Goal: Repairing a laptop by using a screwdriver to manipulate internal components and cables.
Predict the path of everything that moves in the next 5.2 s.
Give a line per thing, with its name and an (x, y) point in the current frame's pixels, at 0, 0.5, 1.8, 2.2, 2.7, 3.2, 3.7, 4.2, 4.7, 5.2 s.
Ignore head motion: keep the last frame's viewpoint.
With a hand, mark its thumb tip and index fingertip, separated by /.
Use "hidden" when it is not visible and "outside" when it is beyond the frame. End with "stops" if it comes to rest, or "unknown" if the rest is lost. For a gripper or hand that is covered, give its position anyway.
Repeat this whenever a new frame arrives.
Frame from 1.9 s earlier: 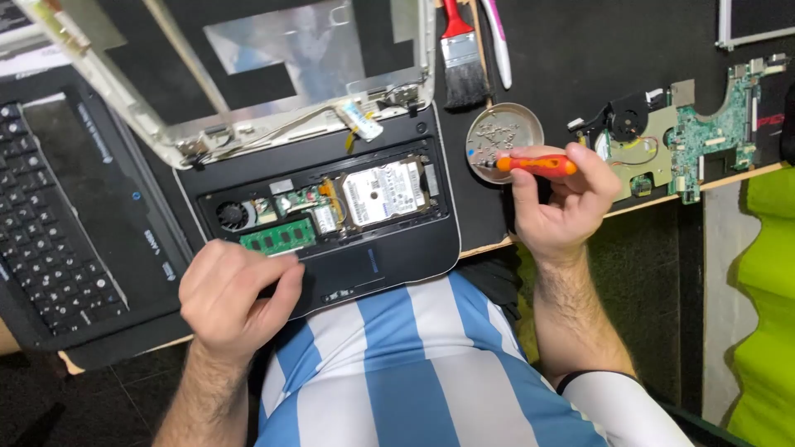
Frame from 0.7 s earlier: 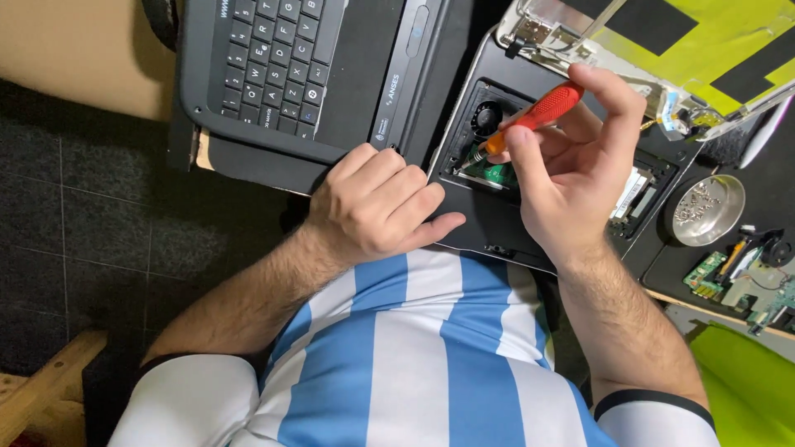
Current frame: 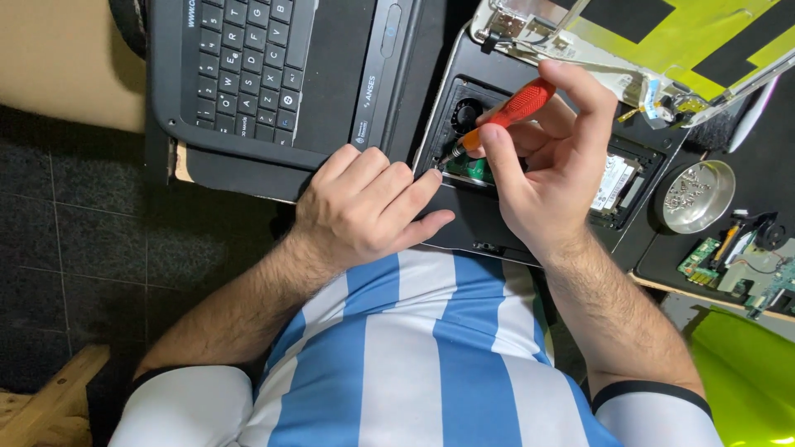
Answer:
orange-red screwdriver: (501, 118) (587, 153) (713, 248) (695, 240) (690, 239) (693, 242) (694, 239) (678, 243) stops
left hand: (455, 213)/(431, 175) (457, 215)/(421, 190) (604, 233)/(588, 242) (575, 276)/(606, 269) (555, 281)/(584, 272) (551, 280)/(576, 273) (567, 265)/(574, 270) (551, 279)/(574, 274) stops
right hand: (491, 123)/(544, 74) (571, 154)/(657, 121) (681, 245)/(767, 267) (665, 237)/(747, 259) (666, 242)/(746, 262) (670, 244)/(751, 265) (671, 239)/(753, 260) (653, 243)/(736, 268) (652, 244)/(735, 273) (651, 244)/(734, 275)

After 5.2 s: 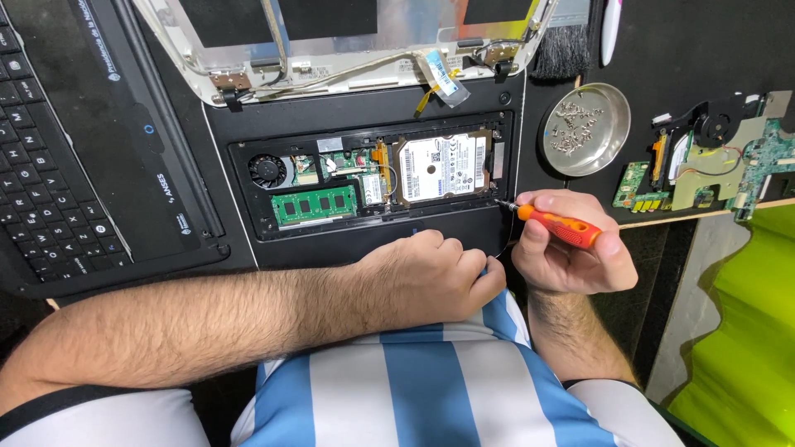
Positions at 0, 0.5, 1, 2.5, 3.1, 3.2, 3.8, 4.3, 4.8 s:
orange-red screwdriver: (551, 222) (543, 218) (521, 207) hidden hidden hidden (506, 205) stops
left hand: (467, 277)/(489, 267) (467, 277)/(488, 267) (450, 254)/(475, 266) (486, 251)/(483, 259) (473, 249)/(485, 258) stops
right hand: (533, 224)/(609, 245) (525, 222)/(591, 235) (520, 217)/(539, 203) (566, 232)/(540, 231) (547, 225)/(537, 238) (553, 233)/(529, 220) (547, 233)/(541, 230) (521, 223)/(543, 229) (513, 224)/(539, 235)

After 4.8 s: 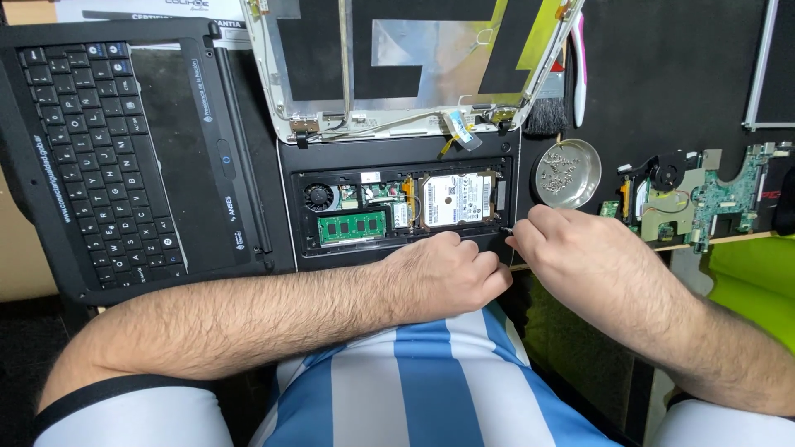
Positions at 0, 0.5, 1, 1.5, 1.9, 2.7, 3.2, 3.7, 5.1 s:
orange-red screwdriver: (509, 231) (509, 231) (526, 170) (520, 164) (518, 164) (514, 161) (522, 160) (530, 159) (531, 162)
left hand: (483, 265)/(495, 270) (481, 263)/(483, 278) (495, 277)/(500, 233) stops
right hand: (518, 246)/(541, 254) (532, 241)/(544, 252) (544, 177)/(547, 179) (532, 173)/(539, 174) (554, 177)/(536, 169) (525, 159)/(559, 171) (521, 157)/(557, 167) (532, 172)/(545, 153) (538, 161)/(537, 154)

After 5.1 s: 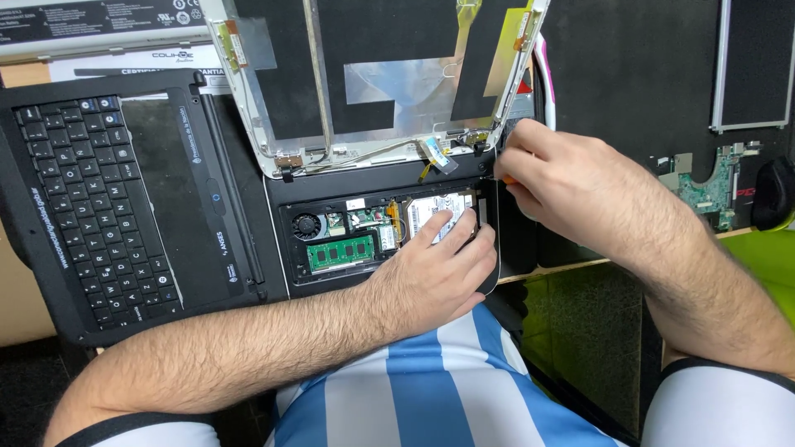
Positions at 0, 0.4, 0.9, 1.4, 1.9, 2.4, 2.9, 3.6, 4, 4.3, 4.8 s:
orange-red screwdriver: (509, 179) (502, 179) (493, 180) (496, 179) (493, 179) hidden hidden hidden hidden hidden hidden
right hand: (515, 178)/(514, 171) (495, 174)/(522, 174) (509, 184)/(529, 194) (510, 179)/(534, 192) (536, 181)/(532, 195) (502, 185)/(520, 183) (547, 189)/(520, 183) (506, 178)/(525, 182) (513, 184)/(525, 186) (522, 180)/(531, 192) (510, 182)/(530, 195)

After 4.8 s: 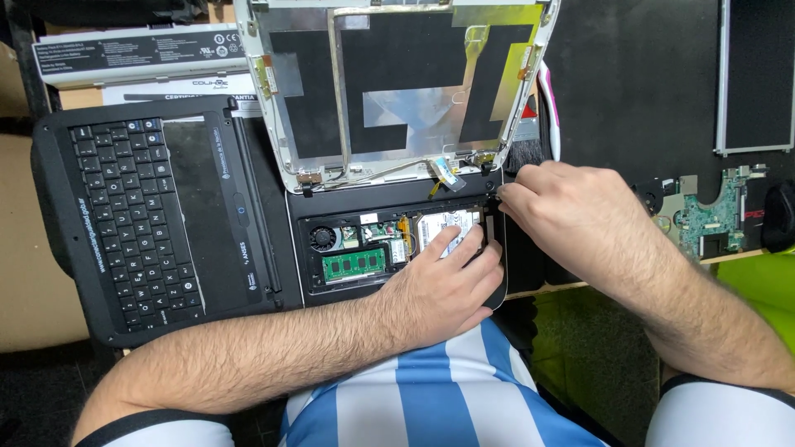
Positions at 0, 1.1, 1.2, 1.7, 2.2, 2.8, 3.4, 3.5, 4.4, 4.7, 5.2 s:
orange-red screwdriver: hidden (508, 195) (503, 196) (506, 199) (517, 200) (472, 283) (373, 286) (365, 285) stops
left hand: (488, 310)/(491, 265) (489, 310)/(492, 265) (489, 311)/(492, 265) (490, 311)/(492, 265) (487, 310)/(501, 268) (368, 329)/(360, 333) (336, 316)/(317, 307) (336, 315)/(317, 307) (333, 309)/(318, 306) stops
right hand: (515, 200)/(533, 212) (518, 193)/(526, 191) (516, 193)/(532, 203) (512, 194)/(531, 203) (521, 205)/(534, 196) (455, 291)/(462, 270) (363, 291)/(377, 261) (355, 289)/(364, 262) (357, 283)/(365, 258) (356, 283)/(364, 257) (356, 285)/(361, 263)

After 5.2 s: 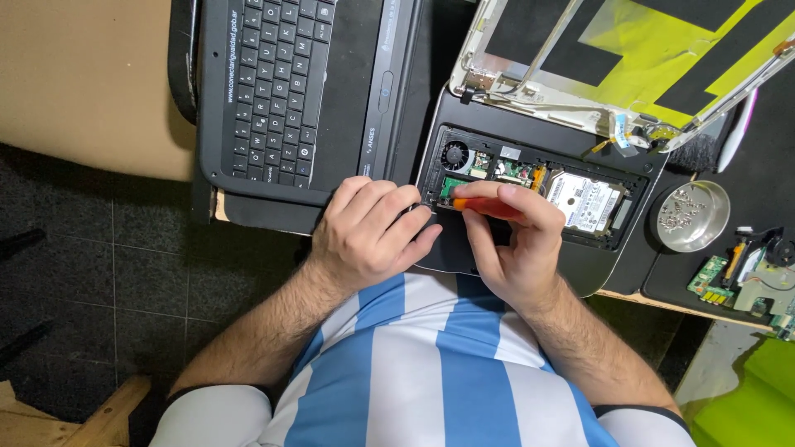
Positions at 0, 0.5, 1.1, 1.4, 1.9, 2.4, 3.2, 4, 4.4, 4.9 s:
orange-red screwdriver: (486, 206) (486, 206) (487, 206) (488, 203) (487, 203) (488, 201) (494, 195) (490, 194) (477, 206) (443, 203)
right hand: (466, 210)/(502, 184) (466, 210)/(503, 186) (467, 209)/(503, 185) (471, 209)/(509, 181) (467, 208)/(504, 181) (470, 207)/(507, 176) (481, 201)/(520, 168) (478, 200)/(514, 169) (462, 209)/(493, 187) (436, 217)/(448, 200)

